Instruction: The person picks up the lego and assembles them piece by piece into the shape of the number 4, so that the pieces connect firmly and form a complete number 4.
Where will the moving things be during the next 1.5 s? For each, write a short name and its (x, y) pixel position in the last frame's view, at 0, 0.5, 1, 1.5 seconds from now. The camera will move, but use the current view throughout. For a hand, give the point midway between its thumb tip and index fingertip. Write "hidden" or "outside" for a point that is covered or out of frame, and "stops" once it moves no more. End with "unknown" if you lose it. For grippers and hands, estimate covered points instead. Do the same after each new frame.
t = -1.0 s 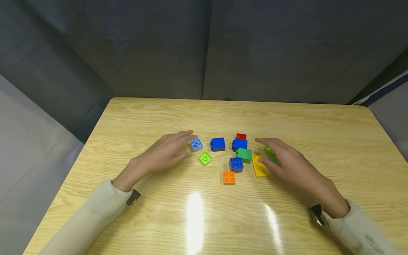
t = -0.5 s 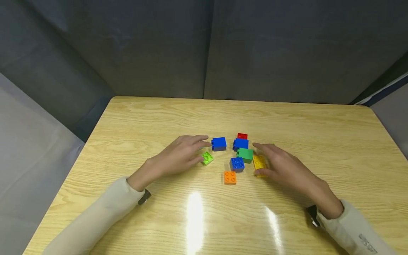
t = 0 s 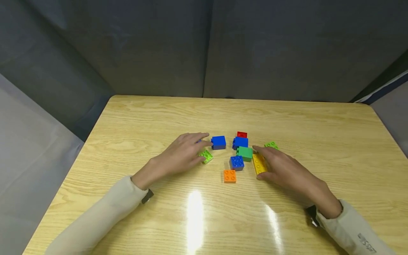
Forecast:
left hand: (215, 152) (220, 152) (220, 152) (226, 146)
right hand: (260, 160) (255, 156) (253, 154) (253, 148)

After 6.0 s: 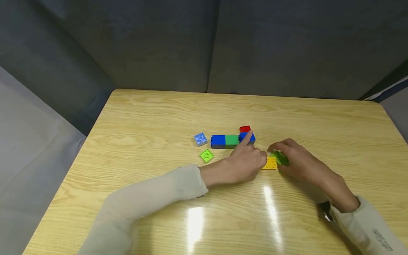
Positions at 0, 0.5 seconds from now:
long lime green lego plate: (280, 158) (288, 152)
left hand: (259, 163) (268, 157)
right hand: (276, 159) (284, 149)

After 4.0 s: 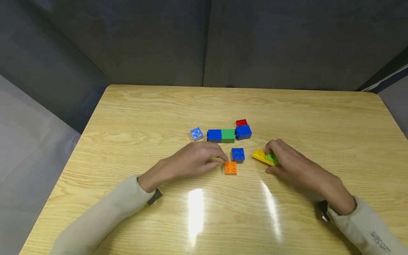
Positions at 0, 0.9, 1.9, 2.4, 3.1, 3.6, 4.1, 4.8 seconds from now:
long lime green lego plate: (272, 158) hidden hidden hidden (282, 164) stops
orange square lego brick: (230, 168) (227, 172) (221, 151) (228, 143) (231, 140) (228, 142) (205, 121) (191, 112)
blue square lego brick: (238, 155) (238, 155) (238, 156) (232, 157) (233, 156) (230, 157) (209, 135) (196, 125)
left hand: (229, 162) (234, 173) (228, 152) (234, 143) (240, 150) (236, 151) (216, 130) (204, 120)
right hand: (270, 162) (248, 155) (243, 157) (240, 152) (240, 149) (235, 152) (229, 152) (213, 159)

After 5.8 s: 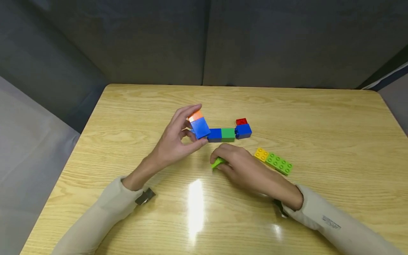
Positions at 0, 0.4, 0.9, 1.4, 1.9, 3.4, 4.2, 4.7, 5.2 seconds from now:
orange square lego brick: (196, 115) (203, 118) (210, 124) (213, 129) (213, 135) (219, 137) (214, 149) (211, 156) (210, 156)
blue square lego brick: (201, 127) (208, 130) (213, 137) (215, 141) (215, 149) (219, 152) (211, 160) (209, 167) (208, 167)
small lime green lego plate: (217, 163) (218, 150) (219, 150) (219, 154) (217, 161) (220, 165) (210, 170) (207, 176) (206, 177)
left hand: (209, 125) (216, 134) (223, 139) (223, 143) (223, 150) (223, 148) (219, 158) (215, 169) (221, 140)
right hand: (220, 164) (226, 151) (228, 149) (227, 154) (224, 154) (222, 152) (246, 128) (253, 123) (248, 125)

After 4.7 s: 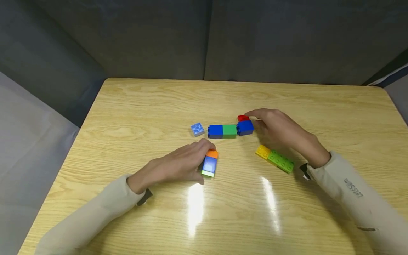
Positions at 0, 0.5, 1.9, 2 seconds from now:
small red lego plate: (243, 118) (241, 118) (255, 122) (254, 122)
left hand: (216, 166) (223, 137) stops

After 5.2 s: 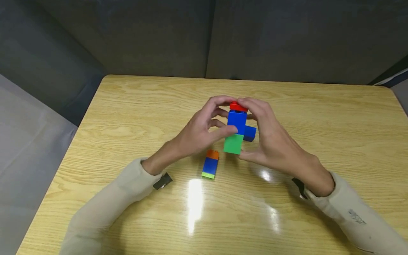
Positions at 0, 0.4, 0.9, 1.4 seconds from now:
blue square lego brick: (237, 123) (245, 118) (242, 112) (243, 117)
green square lego brick: (233, 144) (242, 141) (240, 135) (241, 139)
small red lego plate: (238, 107) (246, 103) (243, 98) (244, 103)
left hand: (241, 117) (245, 128) stops
right hand: (243, 127) (249, 126) (249, 121) (249, 125)

